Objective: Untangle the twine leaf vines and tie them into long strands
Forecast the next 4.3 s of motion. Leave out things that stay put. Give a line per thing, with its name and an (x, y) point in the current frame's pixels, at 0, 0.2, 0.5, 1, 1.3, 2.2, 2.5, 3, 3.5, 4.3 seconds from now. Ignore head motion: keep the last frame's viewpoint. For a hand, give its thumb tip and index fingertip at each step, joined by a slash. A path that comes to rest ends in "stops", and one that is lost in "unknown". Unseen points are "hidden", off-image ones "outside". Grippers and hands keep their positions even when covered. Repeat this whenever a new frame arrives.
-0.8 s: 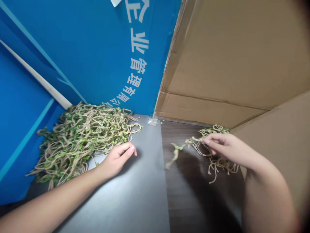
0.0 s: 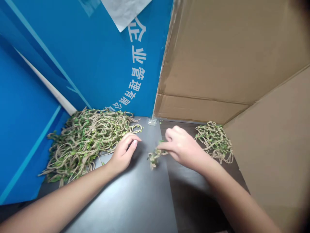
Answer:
braided twine leaf vine: (156, 155) (150, 157) (151, 161) (168, 145) (161, 147) (171, 141) (170, 141) (178, 145) (177, 143) (176, 143)
left hand: (136, 142)/(141, 142) (143, 151)/(149, 145) (145, 151)/(144, 153) (146, 151)/(147, 150) (146, 151)/(148, 146) (143, 147)/(143, 145) (147, 156)/(144, 153) (149, 146)/(148, 149) (149, 150)/(149, 149) (147, 151)/(146, 155)
right hand: (162, 149)/(158, 152) (153, 153)/(150, 159) (154, 148)/(151, 147) (173, 136)/(175, 141) (164, 141)/(164, 136) (149, 152)/(148, 152) (149, 151)/(149, 154) (153, 145)/(151, 145) (153, 153)/(154, 156) (152, 151)/(151, 151)

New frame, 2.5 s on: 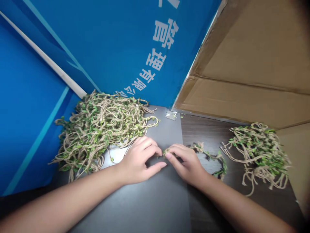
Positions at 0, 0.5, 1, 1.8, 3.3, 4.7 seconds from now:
braided twine leaf vine: (198, 148) (210, 157) (208, 152) (206, 152) (207, 154) (208, 155)
left hand: (163, 162)/(160, 156) (166, 148)/(165, 151) (167, 153)/(166, 152) (163, 154)/(161, 158) (163, 150)/(161, 155) (162, 149)/(161, 153)
right hand: (167, 155)/(166, 159) (172, 148)/(169, 148) (170, 157)/(171, 161) (169, 154)/(169, 155) (173, 151)/(173, 154) (178, 146)/(176, 146)

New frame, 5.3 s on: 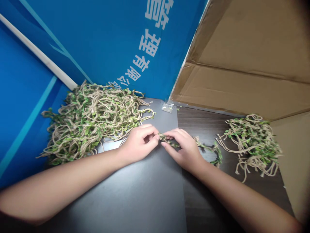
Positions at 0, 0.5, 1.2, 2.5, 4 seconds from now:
left hand: (158, 136)/(158, 141) (162, 140)/(163, 140) (152, 124)/(152, 134) (158, 143)/(156, 141) (162, 142)/(160, 145)
right hand: (163, 144)/(163, 138) (167, 141)/(163, 137) (171, 140)/(167, 133) (172, 139)/(171, 144) (166, 142)/(166, 144)

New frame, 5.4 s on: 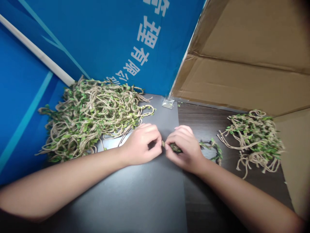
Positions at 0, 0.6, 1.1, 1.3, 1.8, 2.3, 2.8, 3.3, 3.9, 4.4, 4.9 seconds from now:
braided twine leaf vine: (202, 144) (203, 144) (204, 144) (205, 144) (204, 144) (205, 145) (203, 144) (201, 144) (206, 142) (171, 155) (168, 148)
right hand: (167, 145)/(167, 147) (165, 144)/(165, 145) (167, 142)/(168, 145) (167, 142)/(168, 144) (166, 143)/(166, 145) (167, 142)/(167, 142) (168, 141)/(167, 140) (169, 142)/(167, 143) (172, 148)/(171, 150) (163, 167)/(173, 165) (167, 173)/(165, 159)

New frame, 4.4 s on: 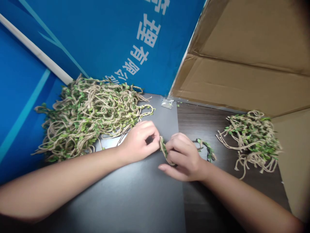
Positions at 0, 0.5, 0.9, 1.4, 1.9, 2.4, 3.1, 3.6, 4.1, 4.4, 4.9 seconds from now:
braided twine leaf vine: (170, 155) (167, 148) (175, 131) (177, 146) (178, 137) (171, 136) (177, 143) (203, 145) (206, 144) (205, 143) (202, 143)
left hand: (158, 137)/(157, 143) (158, 138)/(157, 142) (158, 140)/(158, 144) (159, 136)/(159, 139) (158, 135)/(157, 141) (148, 120)/(144, 134) (164, 152)/(161, 153) (163, 143)/(161, 144) (160, 140)/(159, 143) stops
right hand: (161, 167)/(172, 165) (166, 173)/(163, 159) (177, 139)/(188, 117) (164, 147)/(165, 142) (173, 137)/(167, 134) (171, 137)/(169, 137) (167, 141)/(167, 145) (167, 142)/(165, 144) (165, 143)/(164, 141) (166, 143)/(164, 142) (166, 142)/(165, 143)

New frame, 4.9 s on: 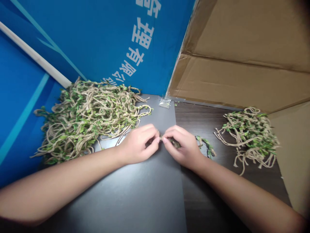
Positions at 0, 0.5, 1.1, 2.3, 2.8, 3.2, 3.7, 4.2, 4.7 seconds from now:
braided twine leaf vine: (200, 140) (201, 140) (203, 141) (206, 144) (203, 141) (206, 143) (204, 142) (178, 141) (202, 141)
right hand: (164, 140)/(164, 141) (164, 143)/(166, 145) (163, 144)/(164, 145) (164, 143)/(163, 142) (167, 140)/(167, 142) (165, 139)/(164, 140) (165, 138)/(161, 133) (168, 135)/(168, 137) (164, 138)/(161, 134)

